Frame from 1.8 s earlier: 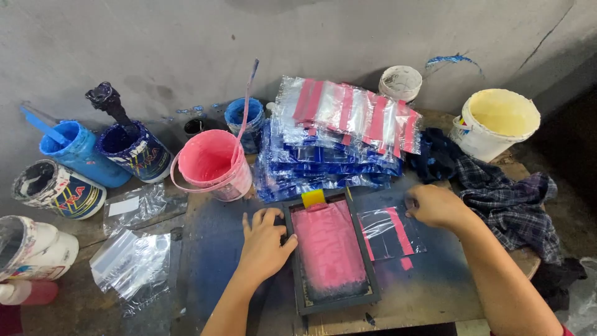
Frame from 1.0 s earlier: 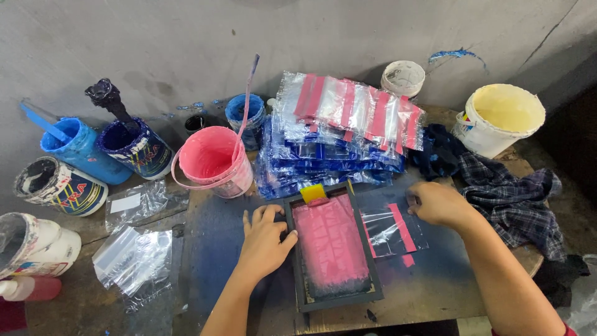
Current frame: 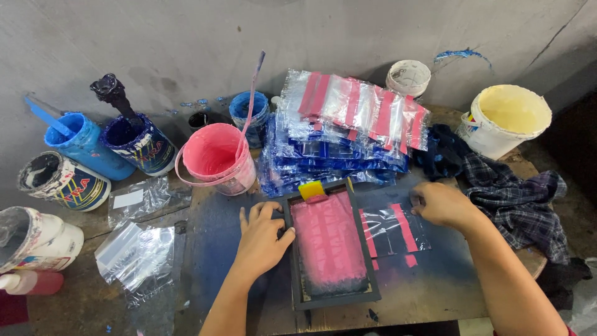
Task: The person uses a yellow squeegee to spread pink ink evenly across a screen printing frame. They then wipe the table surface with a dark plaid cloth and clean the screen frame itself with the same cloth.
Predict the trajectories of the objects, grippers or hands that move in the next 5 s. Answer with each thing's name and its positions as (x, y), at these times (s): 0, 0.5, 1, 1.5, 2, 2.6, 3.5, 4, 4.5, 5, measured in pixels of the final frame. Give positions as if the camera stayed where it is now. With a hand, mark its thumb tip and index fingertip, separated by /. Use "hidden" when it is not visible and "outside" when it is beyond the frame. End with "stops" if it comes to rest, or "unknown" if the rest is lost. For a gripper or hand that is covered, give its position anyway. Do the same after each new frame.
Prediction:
black screen printing frame with pink ink: (329, 245) (298, 245) (296, 249) (300, 249) (295, 250) (291, 250) (306, 248) stops
clear plastic sheet with pink stripes: (388, 231) (388, 231) (375, 233) (377, 231) (376, 231) (373, 232) (379, 230) (382, 230) (382, 230) (376, 232)
left hand: (292, 228)/(287, 236) (263, 227)/(255, 240) (260, 230)/(253, 241) (264, 232)/(257, 243) (262, 234)/(254, 245) (254, 233)/(246, 243) (272, 231)/(263, 242) (274, 229)/(267, 237) (274, 230)/(267, 238) (281, 268)/(268, 203)
right hand: (415, 211)/(420, 210) (382, 210)/(380, 200) (387, 222)/(378, 208) (362, 241)/(350, 226) (359, 244)/(344, 239) (362, 242)/(354, 239) (356, 245)/(344, 238) (355, 247)/(342, 240) (354, 246)/(342, 240) (353, 226)/(343, 217)

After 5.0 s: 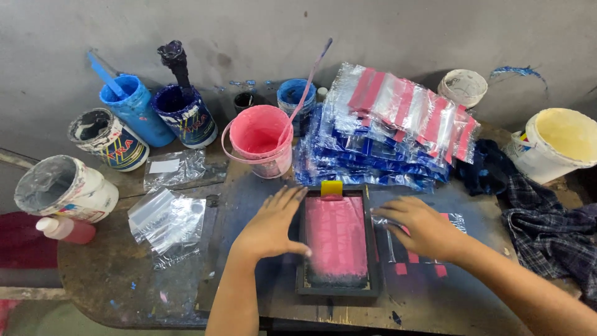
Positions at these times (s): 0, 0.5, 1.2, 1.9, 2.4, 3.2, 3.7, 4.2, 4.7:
yellow squeegee: (331, 189) (326, 191) (327, 255) (333, 263) (327, 217) (315, 211) (320, 259) (307, 228) (330, 240)
left hand: (311, 255)/(305, 190) (308, 269)/(304, 199) stops
right hand: (386, 226)/(376, 216) (332, 198)/(325, 192) (344, 263)/(332, 254) (360, 269)/(340, 262) (348, 225)/(336, 217) (336, 217)/(326, 210) (348, 259)/(330, 261) (334, 231)/(319, 227) (356, 241)/(343, 239)

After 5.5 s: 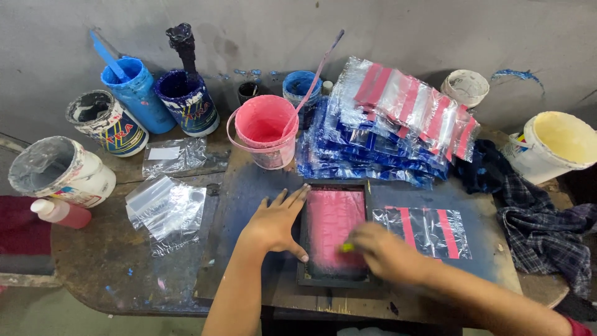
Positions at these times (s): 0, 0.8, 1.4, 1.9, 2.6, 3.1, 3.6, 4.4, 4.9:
yellow squeegee: (347, 247) (351, 271) (327, 209) (343, 216) (343, 246) (328, 223) (331, 211) (338, 256) (335, 221)
right hand: (360, 250)/(347, 246) (366, 271)/(351, 266) (337, 217)/(333, 210) (351, 224)/(349, 215) (360, 248)/(343, 248) (342, 231)/(326, 221) (342, 215)/(332, 212) (355, 256)/(339, 252) (346, 223)/(335, 220)

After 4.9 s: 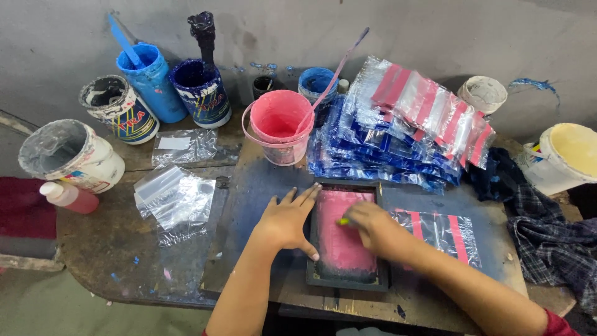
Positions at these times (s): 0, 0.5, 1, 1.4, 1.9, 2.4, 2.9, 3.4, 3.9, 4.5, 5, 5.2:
yellow squeegee: (343, 221) (356, 221) (360, 217) (360, 252) (343, 197) (350, 253) (328, 195) (342, 263) (346, 213) (360, 206) (360, 247) (364, 269)
left hand: (321, 261)/(317, 191) (316, 261)/(319, 188) (314, 251)/(319, 186) (314, 252)/(318, 186) (318, 252)/(317, 188) (318, 253)/(317, 191) (318, 252)/(316, 188) (315, 252)/(319, 186) (315, 252)/(319, 185) (320, 255)/(317, 190) stops
right hand: (355, 224)/(344, 220) (378, 223)/(355, 228) (373, 221)/(357, 218) (373, 254)/(359, 253) (352, 201)/(345, 197) (368, 256)/(350, 251) (339, 197)/(330, 194) (364, 263)/(342, 261) (363, 216)/(348, 213) (372, 211)/(365, 205) (371, 251)/(361, 247) (370, 269)/(362, 266)

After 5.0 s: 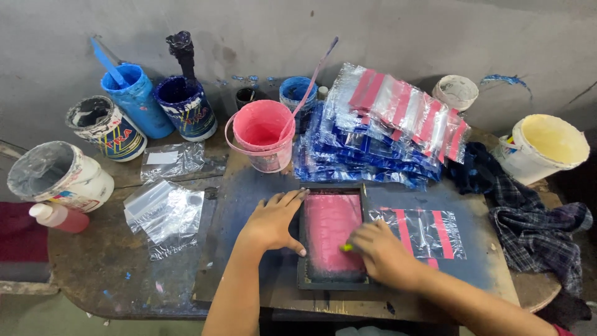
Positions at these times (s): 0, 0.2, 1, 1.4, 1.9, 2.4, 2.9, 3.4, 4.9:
black screen printing frame with pink ink: (336, 237) (336, 237) (338, 239) (340, 239) (338, 239) (337, 237) (336, 236) (336, 236) (321, 237)
yellow squeegee: (347, 247) (351, 269) (333, 184) stops
clear plastic sheet with pink stripes: (414, 233) (414, 233) (414, 233) (414, 233) (411, 234) (411, 235) (411, 235) (411, 236) (393, 236)
left hand: (307, 255)/(303, 196) (308, 256)/(303, 197) (312, 224)/(302, 185) (308, 210)/(296, 217) (313, 207)/(292, 223) (310, 206)/(292, 222) (306, 208)/(289, 217) (305, 209)/(288, 217) (291, 207)/(275, 219)
right hand: (359, 250)/(348, 247) (357, 268)/(350, 266) (336, 180)/(334, 175) (399, 218)/(396, 219) (398, 229)/(391, 230) (399, 227)/(393, 230) (400, 226)/(388, 228) (399, 228)/(390, 229) (380, 254)/(366, 250)

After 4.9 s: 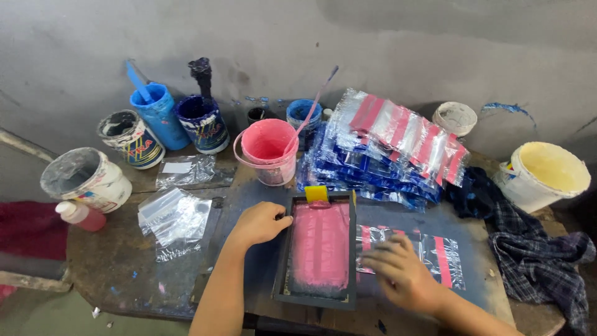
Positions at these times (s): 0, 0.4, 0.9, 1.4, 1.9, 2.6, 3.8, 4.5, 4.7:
black screen printing frame with pink ink: (317, 248) (258, 253) (235, 236) (230, 237) stops
clear plastic sheet with pink stripes: (403, 255) (403, 255) (403, 255) (403, 255) (403, 255) (384, 250) (410, 137) (403, 135) (403, 135)
left hand: (291, 217)/(274, 228) (231, 223)/(211, 234) (210, 210)/(199, 220) (284, 223)/(277, 214) (315, 222)/(316, 215) (314, 223)/(322, 220) (358, 95)/(364, 94) (351, 169)/(352, 165) (329, 184)/(331, 190)
right hand: (373, 268)/(359, 262) (314, 271)/(292, 266) (283, 267)/(263, 258) (414, 233)/(409, 228) (460, 246)/(463, 241) (453, 244)/(451, 242) (487, 143)/(485, 134) (500, 250)/(507, 238) (493, 245)/(501, 239)

